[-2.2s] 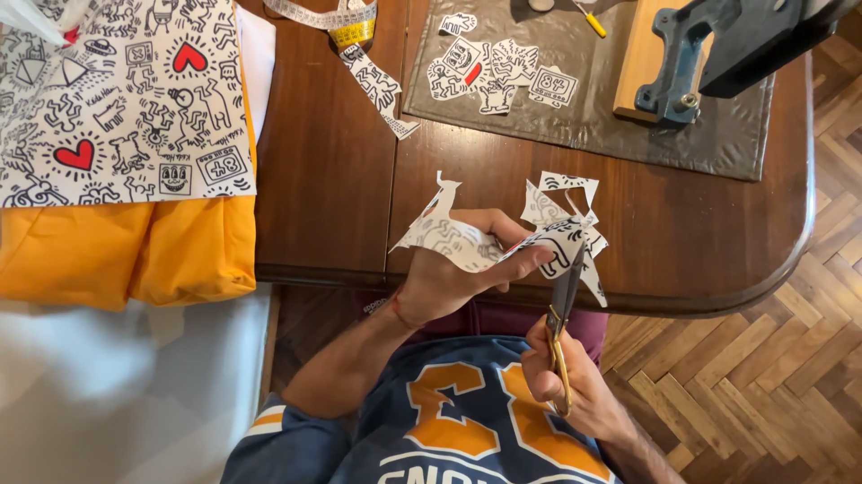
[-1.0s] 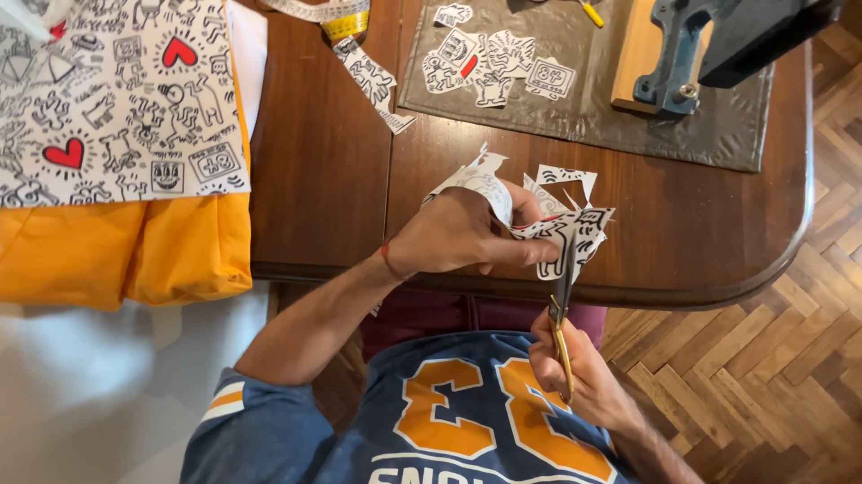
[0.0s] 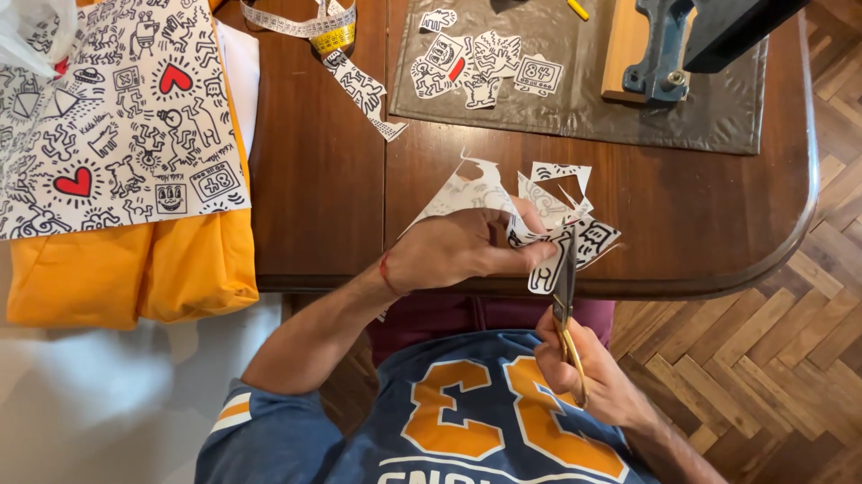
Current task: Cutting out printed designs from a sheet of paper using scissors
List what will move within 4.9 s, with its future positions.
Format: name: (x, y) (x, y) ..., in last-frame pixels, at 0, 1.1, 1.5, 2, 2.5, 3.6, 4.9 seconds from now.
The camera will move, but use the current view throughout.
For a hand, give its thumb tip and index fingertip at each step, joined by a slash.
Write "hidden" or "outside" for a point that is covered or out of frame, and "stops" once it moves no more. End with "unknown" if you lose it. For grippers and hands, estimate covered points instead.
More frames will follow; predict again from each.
jagged doodle-printed paper piece: (493, 202) (513, 214) (553, 242) (553, 239) (548, 217) (564, 214) (587, 216)
left hand: (550, 252)/(534, 249) (566, 262)/(542, 264) (594, 255)/(559, 269) (592, 251)/(569, 269) (569, 230)/(561, 256) (567, 242)/(528, 245) (569, 252)/(556, 245)
right hand: (543, 356)/(559, 354) (551, 353)/(563, 352) (560, 361)/(536, 345) (552, 350)/(526, 330) (540, 342)/(555, 345) (559, 359)/(571, 356) (566, 367)/(569, 355)

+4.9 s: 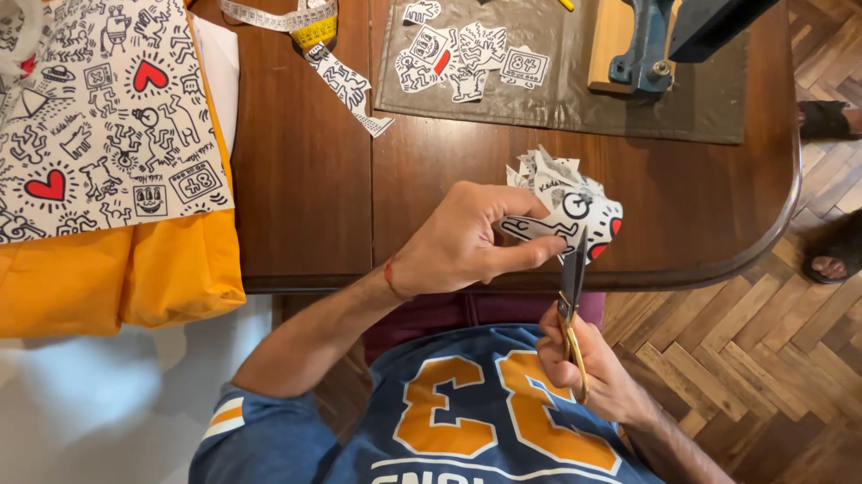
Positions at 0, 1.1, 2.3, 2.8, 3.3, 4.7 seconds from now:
jagged doodle-printed paper piece: (576, 212) (578, 215) (581, 219) (572, 230) (564, 237) (576, 205)
left hand: (560, 249)/(546, 242) (561, 255)/(542, 240) (561, 260)/(549, 252) (542, 266)/(524, 263) (527, 260)/(516, 261) (556, 245)/(518, 259)
right hand: (559, 364)/(562, 351) (552, 357)/(563, 356) (539, 346)/(549, 343) (548, 356)/(554, 350) (545, 364)/(555, 355) (563, 369)/(560, 347)

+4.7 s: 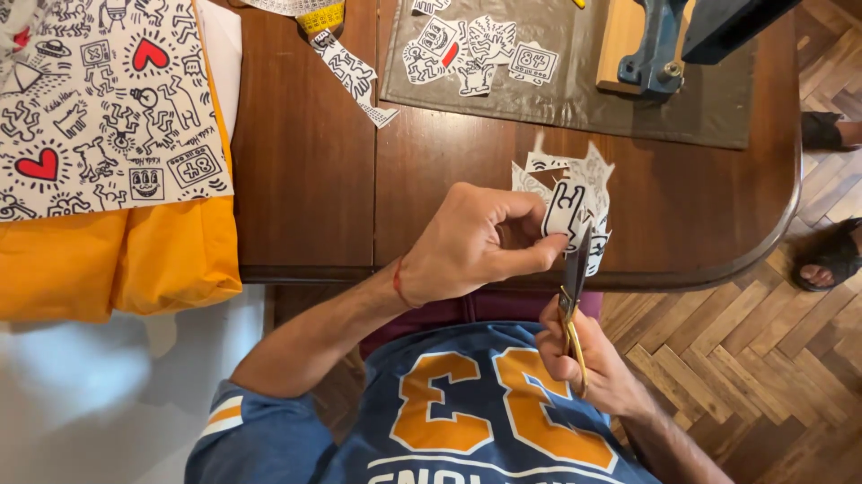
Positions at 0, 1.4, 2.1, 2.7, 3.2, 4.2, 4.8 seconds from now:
gold-handled scissors: (568, 307) (576, 308) (580, 308) (582, 303) (576, 301) (579, 308) (586, 302)
jagged doodle-printed paper piece: (587, 202) (595, 218) (598, 227) (617, 248) (632, 204) (613, 212) (617, 243)
small paper figure cutout: (566, 215) (595, 234) (617, 236) (612, 205) (594, 205) (600, 213) (604, 216)
left hand: (565, 241)/(526, 254) (552, 240)/(526, 242) (580, 239)/(544, 233) (592, 242)/(565, 239) (597, 241)/(564, 253) (586, 227)/(568, 243) (580, 239)/(565, 245)
right hand: (565, 366)/(560, 344) (567, 370)/(576, 349) (578, 373)/(575, 349) (560, 346)/(578, 342) (565, 350)/(562, 339) (575, 365)/(568, 339) (567, 359)/(566, 331)

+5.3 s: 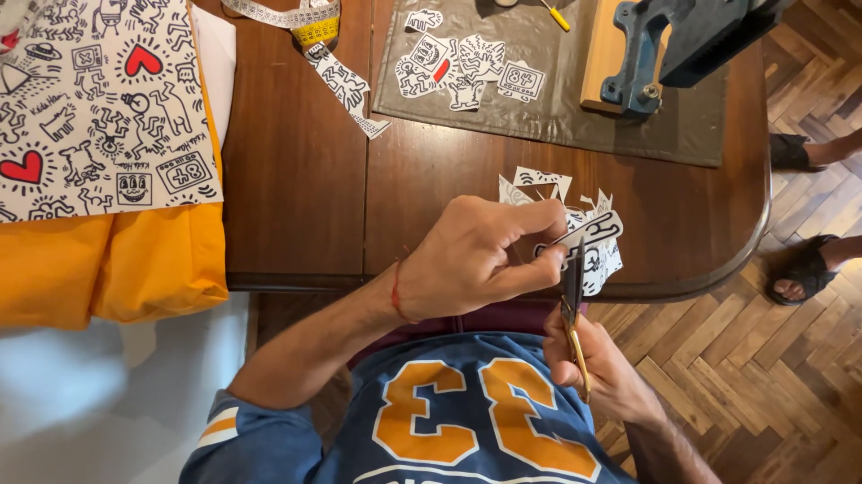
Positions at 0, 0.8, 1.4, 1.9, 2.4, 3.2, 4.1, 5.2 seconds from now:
gold-handled scissors: (570, 315) (581, 318) (582, 314) (571, 308) (578, 256) (561, 197) (481, 202) (520, 198)
jagged doodle-printed paper piece: (598, 258) (600, 260) (597, 265) (593, 266) (604, 214) stops
small paper figure cutout: (590, 233) (581, 241) (570, 238) (566, 235) (519, 174) (412, 7) (403, 3) (418, 49)
left hand: (561, 251)/(544, 254) (570, 257)/(555, 262) (569, 256)/(545, 267) (566, 254)/(544, 266) (530, 193)/(526, 201) (428, 31)/(428, 36) (390, 2)/(401, 20) (374, 13)/outside
right hand: (562, 373)/(561, 351) (564, 376)/(553, 354) (561, 366)/(549, 351) (546, 358)/(537, 342) (559, 297)/(533, 296) (509, 254)/(520, 222) (487, 257)/(518, 217) (498, 256)/(531, 235)

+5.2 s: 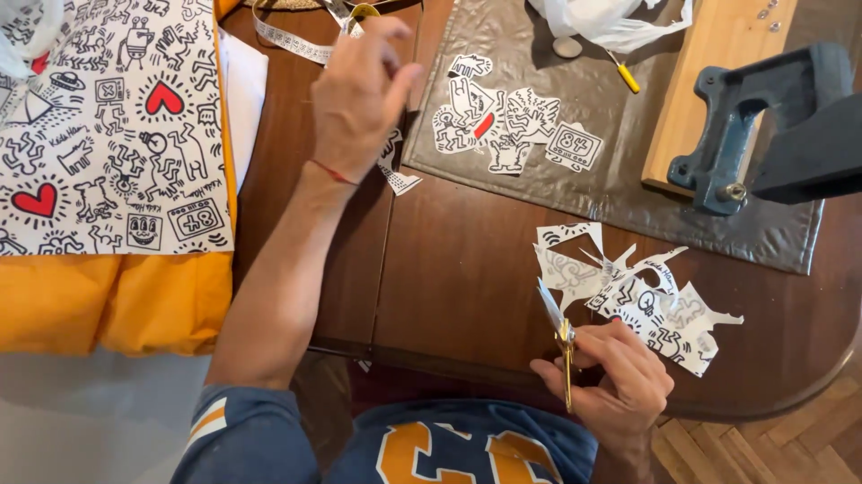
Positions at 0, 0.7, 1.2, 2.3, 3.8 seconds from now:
gold-handled scissors: (566, 335) outside (780, 413) (779, 381) (692, 296)
jagged doodle-printed paper piece: (657, 312) (657, 312) (618, 309) (342, 231) (379, 293)
left hand: (422, 65)/(408, 42) (595, 332)/(628, 288) (572, 288)/(581, 292) (302, 222)/(296, 201) (325, 270)/(325, 281)
right hand: (529, 358)/(570, 340) (812, 420)/(824, 413) (683, 377)/(713, 377) (716, 378)/(764, 366) (433, 432)/(429, 374)

